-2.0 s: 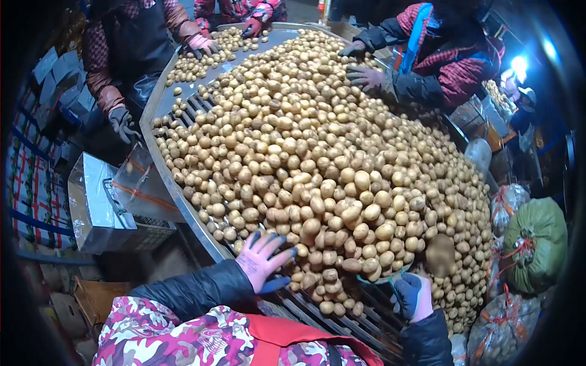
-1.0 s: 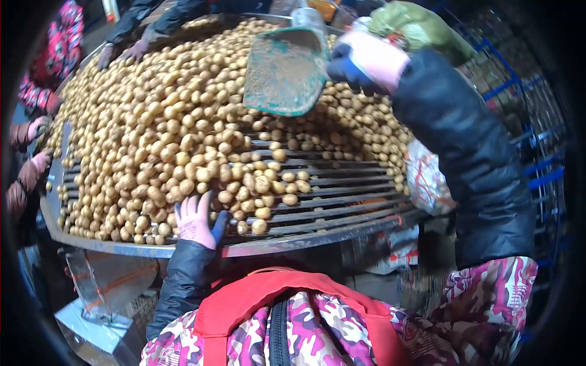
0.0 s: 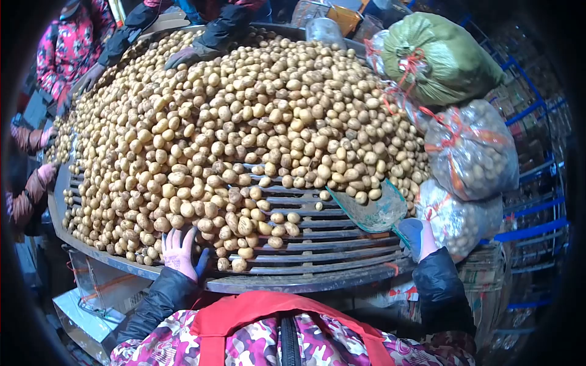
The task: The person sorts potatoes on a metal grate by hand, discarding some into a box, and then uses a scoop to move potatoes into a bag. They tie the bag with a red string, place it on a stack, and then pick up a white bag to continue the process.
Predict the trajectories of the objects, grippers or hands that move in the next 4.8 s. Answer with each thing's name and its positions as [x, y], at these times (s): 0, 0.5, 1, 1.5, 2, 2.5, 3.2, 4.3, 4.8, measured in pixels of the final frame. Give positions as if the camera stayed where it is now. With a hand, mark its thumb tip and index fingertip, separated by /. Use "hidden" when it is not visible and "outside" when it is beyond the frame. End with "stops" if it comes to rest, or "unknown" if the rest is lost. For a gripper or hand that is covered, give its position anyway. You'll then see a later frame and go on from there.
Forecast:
green scoop: [371, 206] [327, 161] [255, 105] [223, 118] [354, 216] [330, 215] stops
pile of potatoes: [215, 137] [215, 137] [215, 137] [215, 137] [215, 137] [175, 145] [155, 142] [164, 144] [160, 142]
left hand: [204, 252]/[192, 227] [206, 253]/[191, 226] [202, 254]/[188, 230] [202, 257]/[188, 231] [204, 258]/[191, 234] [142, 208]/[129, 186] [85, 174]/[81, 162] [110, 145]/[109, 124] [81, 148]/[80, 140]
right hand: [399, 223]/[399, 230] [348, 150]/[352, 156] [263, 84]/[268, 78] [196, 120]/[216, 103] [371, 264]/[366, 265] [301, 265]/[307, 247] [208, 262]/[215, 248] [224, 261]/[232, 250] [216, 259]/[224, 250]

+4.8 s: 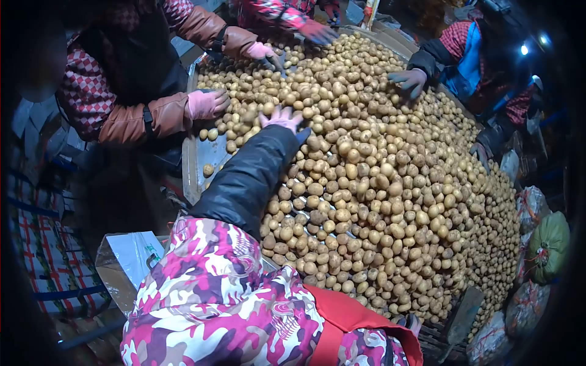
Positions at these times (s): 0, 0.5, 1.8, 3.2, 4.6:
pile of potatoes: [371, 174] [350, 188] [347, 183] [370, 200] [406, 207]
left hand: [308, 130]/[301, 115] [247, 181]/[239, 160] [397, 246]/[396, 226] [323, 225]/[325, 206] [394, 234]/[398, 212]

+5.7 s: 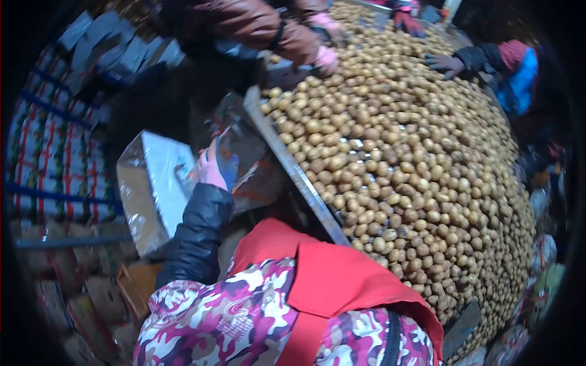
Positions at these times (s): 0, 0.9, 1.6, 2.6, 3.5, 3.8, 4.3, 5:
pile of potatoes: [403, 165] [445, 158] [435, 152] [426, 154] [446, 159] [441, 157] [434, 166] [433, 157]
left hand: [234, 159]/[215, 139] [447, 137]/[455, 125] [387, 90]/[388, 79] [363, 120]/[364, 109] [446, 186]/[462, 182] [438, 139]/[449, 131] [368, 99]/[364, 79] [389, 241]/[410, 232]

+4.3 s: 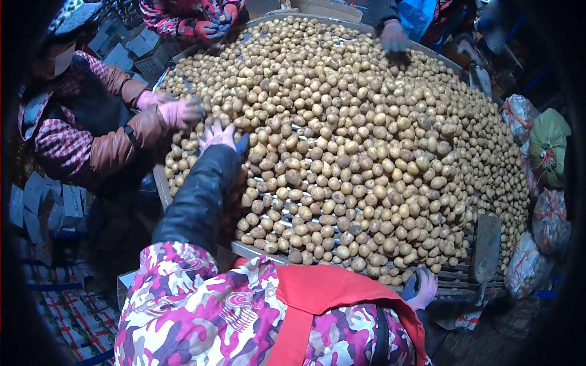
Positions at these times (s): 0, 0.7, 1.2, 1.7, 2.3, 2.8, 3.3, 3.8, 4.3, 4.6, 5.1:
pile of potatoes: [348, 146] [325, 158] [363, 152] [347, 148] [347, 148] [347, 148] [347, 148] [347, 148] [347, 148] [347, 148] [314, 155]
dark brown potatoes: hidden hidden hidden [364, 163] [312, 200] [305, 217] [304, 217] [300, 222] [289, 234] [219, 229] hidden
left hand: [247, 140]/[234, 124] [342, 250]/[354, 231] [323, 163]/[320, 141] [349, 173]/[354, 159] [313, 210]/[317, 185] [309, 212]/[317, 201] [302, 195]/[317, 198] [309, 231]/[318, 205] [297, 226]/[310, 225] [223, 222]/[235, 213] [263, 224]/[263, 200]

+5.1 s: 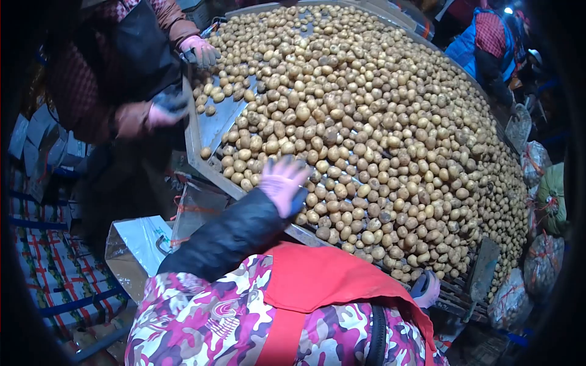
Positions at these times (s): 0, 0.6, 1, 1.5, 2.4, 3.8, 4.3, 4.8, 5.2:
pile of potatoes: [366, 137] [391, 140] [397, 139] [372, 128] [364, 117] [367, 116] [365, 121] stops
small handful of potatoes: hidden hidden hidden hidden hidden hidden [265, 87] [288, 142] [274, 201]
small handful of potatoes: hidden hidden hidden hidden hidden hidden [338, 112] [335, 140] [307, 173]
left hand: [302, 193]/[309, 168] [287, 112]/[288, 103] [280, 148]/[281, 126] [284, 196]/[283, 173] [281, 190]/[280, 169] [257, 80]/[260, 77] [268, 90]/[268, 83] [295, 132]/[297, 128] [282, 196]/[288, 172]
right hand: [422, 277]/[427, 271] [418, 277]/[430, 270] [411, 258]/[448, 239] [400, 216]/[433, 181] [309, 128]/[320, 98] [331, 177]/[335, 153] [333, 121]/[334, 113] [336, 145]/[333, 136] [302, 175]/[300, 169]

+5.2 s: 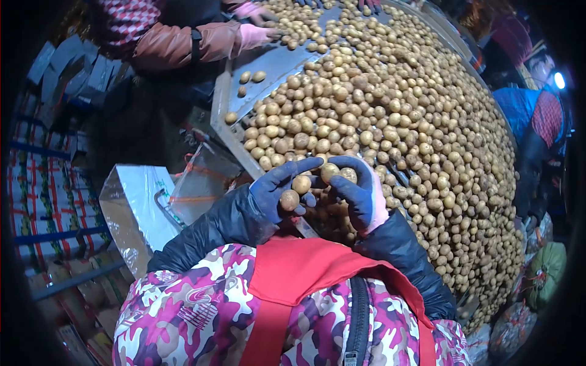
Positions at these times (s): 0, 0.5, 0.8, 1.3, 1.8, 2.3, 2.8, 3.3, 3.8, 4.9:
green scoop: [459, 315] [459, 315] [459, 315] [459, 315] [459, 315] [459, 315] [459, 315] [459, 315] [459, 315] [449, 352]
pile of potatoes: [398, 137] [398, 137] [398, 137] [398, 137] [398, 137] [398, 137] [402, 160] [434, 176] [432, 178] [464, 245]
small handful of potatoes: [295, 192] [218, 218] [191, 212] [185, 217] [199, 205] hidden hidden hidden hidden hidden
small handful of potatoes: [337, 174] [277, 199] [199, 191] hidden hidden hidden hidden hidden hidden hidden
left hand: [305, 190]/[317, 166] [211, 206]/[223, 194] [177, 205]/[188, 197] [169, 213]/[194, 207] [181, 196]/[208, 202] [293, 209]/[295, 185] [360, 274]/[377, 257] [351, 195]/[359, 180] [342, 113]/[349, 92] [397, 270]/[407, 256]
right hand: [332, 175]/[330, 166] [272, 199]/[273, 192] [201, 191]/[214, 166] [256, 212]/[253, 207] [291, 221]/[286, 214] [362, 264]/[365, 253] [384, 295]/[419, 282] [362, 206]/[389, 182] [430, 340]/[447, 346] outside

